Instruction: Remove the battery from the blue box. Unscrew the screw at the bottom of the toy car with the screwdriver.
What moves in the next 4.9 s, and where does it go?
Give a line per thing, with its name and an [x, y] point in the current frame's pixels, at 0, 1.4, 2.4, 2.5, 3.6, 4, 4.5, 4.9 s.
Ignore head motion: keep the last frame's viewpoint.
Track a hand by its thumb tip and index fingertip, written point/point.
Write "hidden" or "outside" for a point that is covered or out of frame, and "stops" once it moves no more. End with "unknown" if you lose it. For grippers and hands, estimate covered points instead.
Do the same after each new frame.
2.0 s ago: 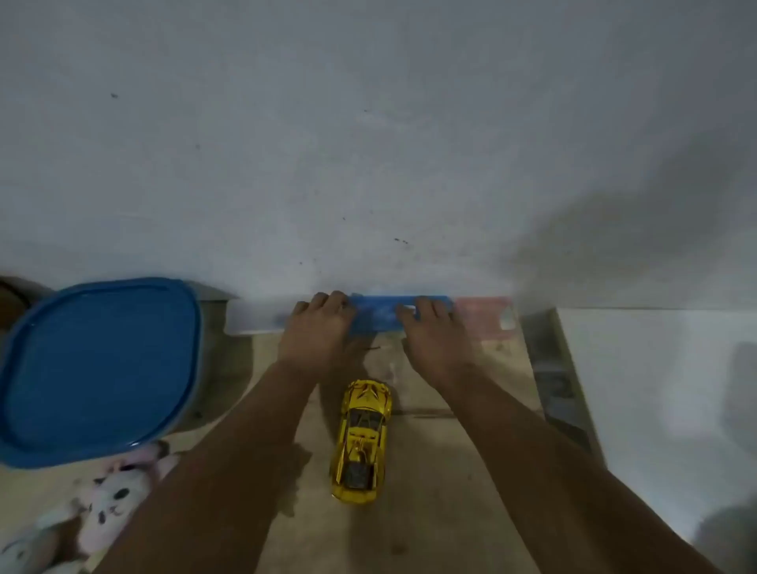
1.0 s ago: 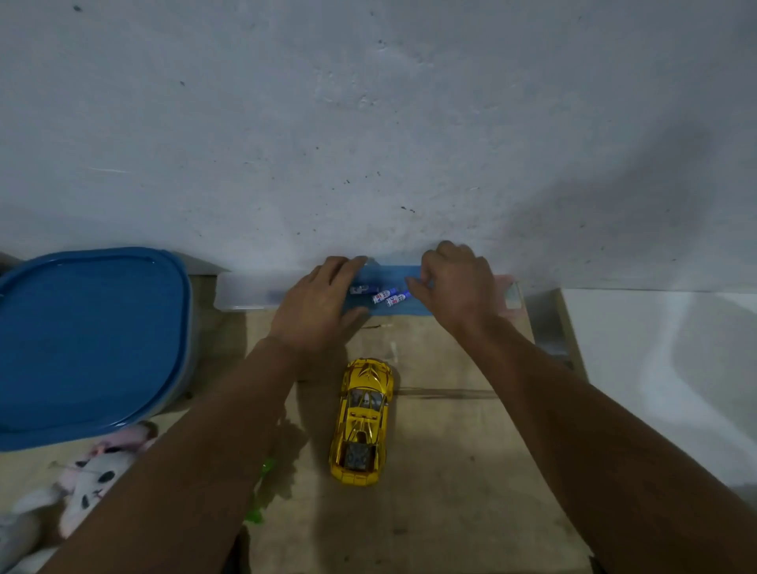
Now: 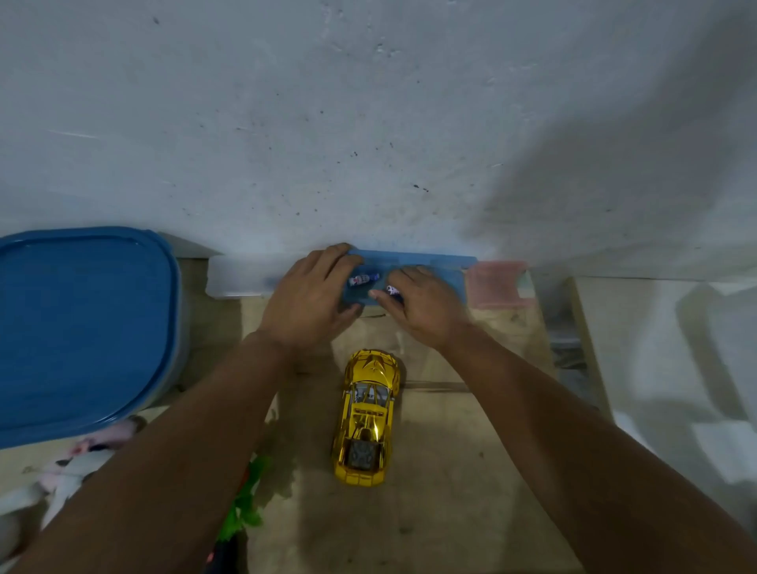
blue plastic box: [408, 270] [406, 284] stops
bunch of blue and white batteries: [378, 284] [410, 325] [410, 316] [404, 314] [416, 309] stops
left hand: [358, 306]/[353, 261] [364, 309]/[352, 269] [339, 300]/[341, 271] [320, 298]/[317, 267] [249, 293]/[215, 253] [234, 288]/[210, 251] [251, 299]/[204, 262] [252, 302]/[214, 266]
right hand: [377, 290]/[392, 289] [411, 329]/[406, 317] [412, 322]/[407, 309] [388, 304]/[382, 293] [293, 304]/[292, 276] [296, 301]/[298, 276] [285, 302]/[286, 275] [289, 299]/[291, 278]

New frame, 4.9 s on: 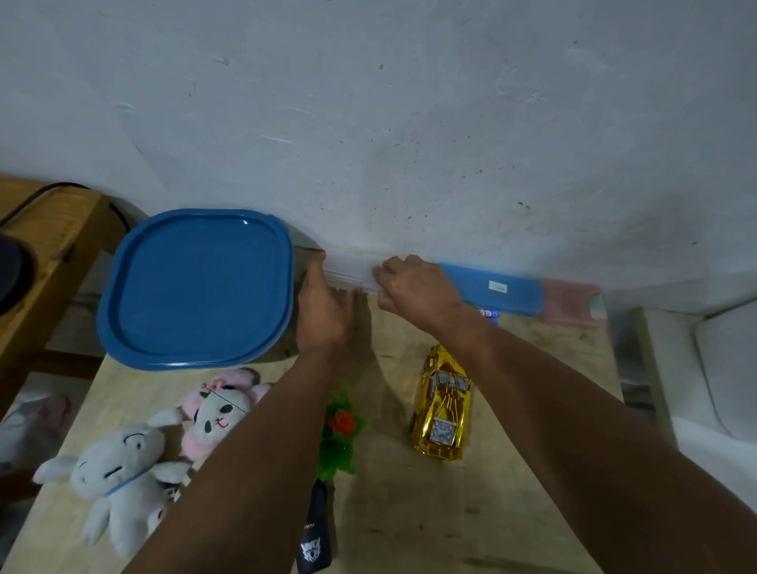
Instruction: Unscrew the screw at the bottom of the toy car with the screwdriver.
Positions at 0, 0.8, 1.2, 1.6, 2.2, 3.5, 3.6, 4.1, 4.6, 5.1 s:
clear plastic box: [361, 270] [371, 264] [376, 267] [378, 269] [391, 275] [370, 269] stops
black-handled screwdriver: hidden [381, 274] [380, 274] [381, 282] [405, 275] [512, 392] [523, 395] hidden hidden hidden
gold toy car: [442, 402] [442, 402] [442, 402] [442, 402] [442, 402] [445, 384] [439, 379] [358, 414] [340, 468] [364, 511]
left hand: [354, 288]/[328, 254] [349, 283]/[331, 259] [343, 283]/[329, 270] [338, 284]/[329, 271] [366, 285]/[354, 263] [474, 387]/[427, 331] [458, 376]/[429, 334] [360, 373]/[409, 384] [342, 409]/[383, 441] [374, 492]/[401, 437]
right hand: [384, 290]/[385, 273] [397, 274]/[391, 258] [393, 282]/[389, 272] [394, 287]/[395, 283] [416, 279]/[421, 276] [520, 402]/[529, 386] [520, 398]/[514, 377] [369, 411]/[378, 348] [328, 501]/[387, 411] [354, 540]/[414, 453]

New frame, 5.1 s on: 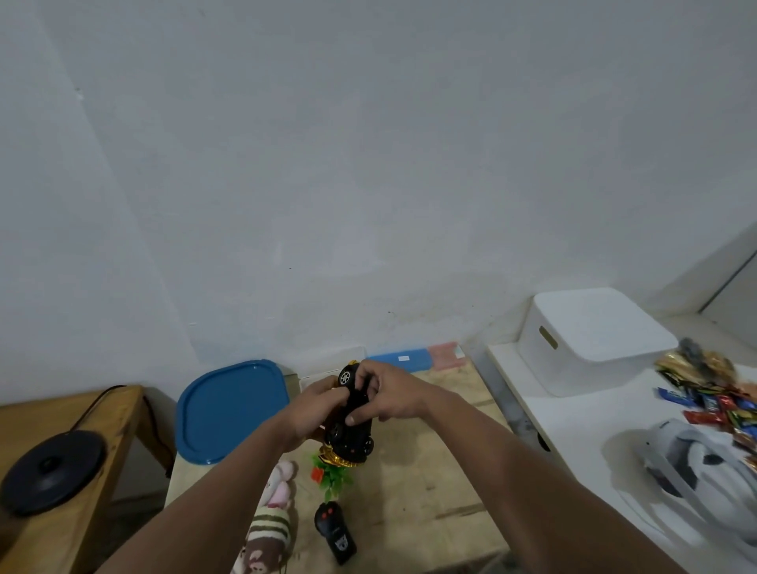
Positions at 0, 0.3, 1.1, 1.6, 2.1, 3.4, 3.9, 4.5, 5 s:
black-handled screwdriver: hidden hidden [445, 398] [427, 399] [423, 409] [388, 344] stops
gold toy car: [350, 414] [361, 415] [404, 400] [391, 420] [364, 429] [347, 362] [354, 363] [361, 371] [362, 371]
black battery cover: hidden hidden hidden [398, 412] [370, 421] [353, 361] [360, 362] [367, 369] [367, 368]
left hand: [349, 397]/[357, 395] [361, 395]/[369, 389] [400, 376]/[409, 372] [388, 403]/[385, 394] [357, 412]/[364, 409] [341, 349]/[350, 333] [347, 352]/[356, 331] [355, 358]/[365, 341] [352, 355]/[364, 346]
right hand: [350, 422]/[360, 391] [366, 423]/[374, 393] [413, 397]/[413, 376] [429, 404]/[423, 398] [428, 422]/[418, 409] [388, 348]/[375, 343] [392, 334]/[410, 344] [395, 338]/[409, 356] [385, 345]/[407, 350]

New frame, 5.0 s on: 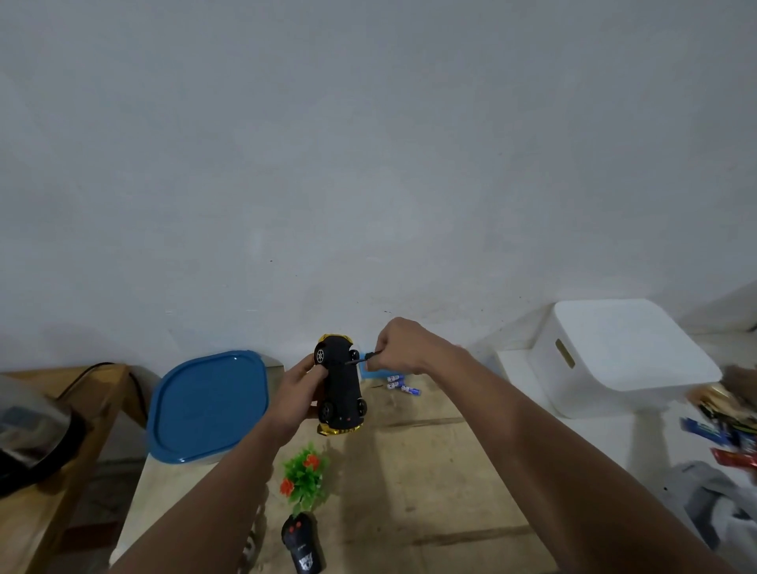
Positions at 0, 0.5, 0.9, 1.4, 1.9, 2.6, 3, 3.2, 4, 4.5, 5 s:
black-handled screwdriver: [369, 356] [365, 360] [362, 361] [364, 359] [357, 364] [360, 360] [371, 342] [405, 351] [408, 399] [413, 424] [413, 424]
gold toy car: [339, 383] [338, 385] [340, 388] [339, 388] [337, 391] [337, 392] [339, 391] [338, 392] [350, 388] [357, 404] [357, 409]
black battery cover: [343, 383] [342, 385] [343, 388] [343, 388] [340, 391] [338, 391] [340, 389] [340, 389] [352, 384] [358, 402] [359, 405]
left hand: [327, 368]/[343, 358] [325, 373]/[342, 363] [326, 374]/[343, 363] [325, 374]/[342, 362] [322, 377]/[339, 366] [321, 377]/[339, 377] [328, 373]/[344, 379] [327, 377]/[343, 381] [339, 375]/[354, 376] [346, 386]/[359, 389] [351, 392]/[363, 397]
right hand: [364, 361]/[391, 367] [366, 353]/[386, 361] [359, 358]/[388, 361] [369, 351]/[393, 351] [358, 362]/[391, 363] [359, 357]/[380, 357] [370, 339]/[384, 345] [402, 355]/[411, 362] [403, 378]/[408, 371] [356, 391]/[355, 368] [368, 388]/[365, 387]

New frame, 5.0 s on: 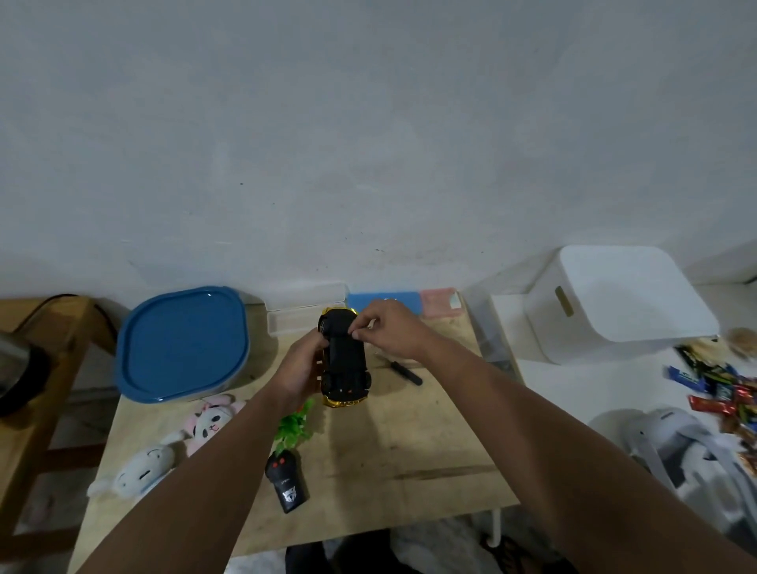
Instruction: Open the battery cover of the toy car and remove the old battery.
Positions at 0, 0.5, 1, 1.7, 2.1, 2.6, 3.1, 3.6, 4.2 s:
gold toy car: [343, 356] [320, 359] [320, 349] [328, 334] [341, 333] [335, 347] [336, 348] [339, 347] [348, 339]
black battery cover: [345, 353] [374, 331] [368, 389] stops
white AA battery: hidden [319, 349] [319, 340] [327, 324] [338, 322] [338, 337] [344, 335] [349, 336] [372, 334]
white AA battery: hidden [321, 357] [321, 348] [328, 332] [342, 332] [339, 348] [341, 348] [346, 347] hidden
blue and white AA battery: hidden [323, 365] [322, 355] [331, 340] [346, 340] [338, 357] [341, 357] [344, 356] hidden
left hand: [336, 339]/[350, 343] [310, 345]/[323, 351] [309, 334]/[312, 341] [314, 321]/[321, 326] [331, 323]/[341, 308] [331, 334]/[338, 316] [333, 333]/[341, 311] [340, 336]/[345, 312] [356, 330]/[361, 303]
right hand: [355, 334]/[352, 333] [389, 320]/[388, 322] [379, 378]/[373, 381] [375, 310]/[369, 313] [354, 318]/[359, 337] [345, 333]/[347, 338] [355, 335]/[354, 338] [351, 333]/[356, 337] [357, 327]/[361, 331]

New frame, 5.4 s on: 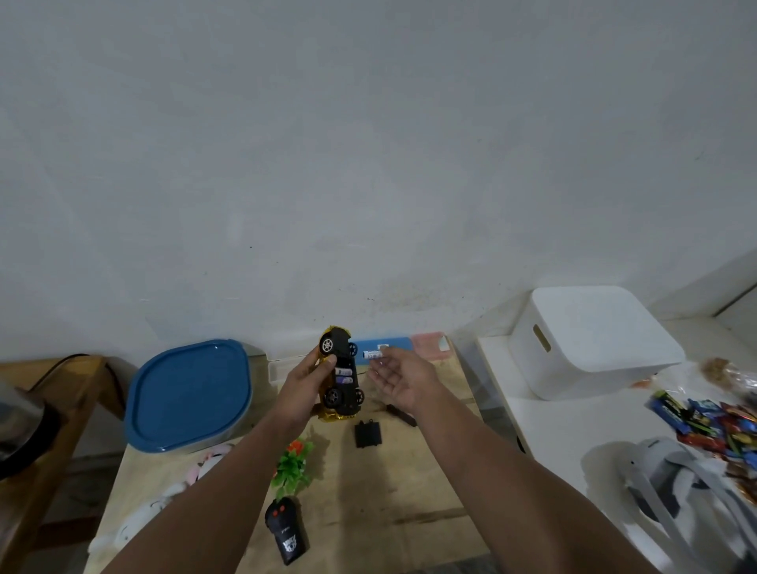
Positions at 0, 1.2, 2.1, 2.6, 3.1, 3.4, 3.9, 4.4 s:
gold toy car: [338, 373] [336, 419] [337, 380] [336, 376] [338, 381] [335, 380] [338, 393] [341, 407]
white AA battery: [383, 372] hidden hidden [382, 419] [375, 421] [380, 407] [407, 413] [416, 413]
white AA battery: [343, 372] [344, 396] hidden hidden hidden [377, 383] [397, 401] [400, 406]
blue and white AA battery: [344, 380] [340, 403] [339, 386] [339, 385] [346, 390] [354, 375] [400, 392] [405, 398]
left hand: [336, 358]/[339, 344] [346, 385]/[356, 401] [316, 355]/[339, 366] [320, 356]/[334, 359] [324, 358]/[337, 357] [317, 354]/[332, 361] [337, 376]/[331, 383] [339, 390]/[332, 399]
right hand: [376, 355]/[375, 356] [346, 400]/[348, 390] [366, 377]/[360, 384] [347, 384]/[360, 389] [346, 380]/[349, 389] [359, 372]/[366, 376] [386, 374]/[391, 385] [395, 380]/[395, 392]

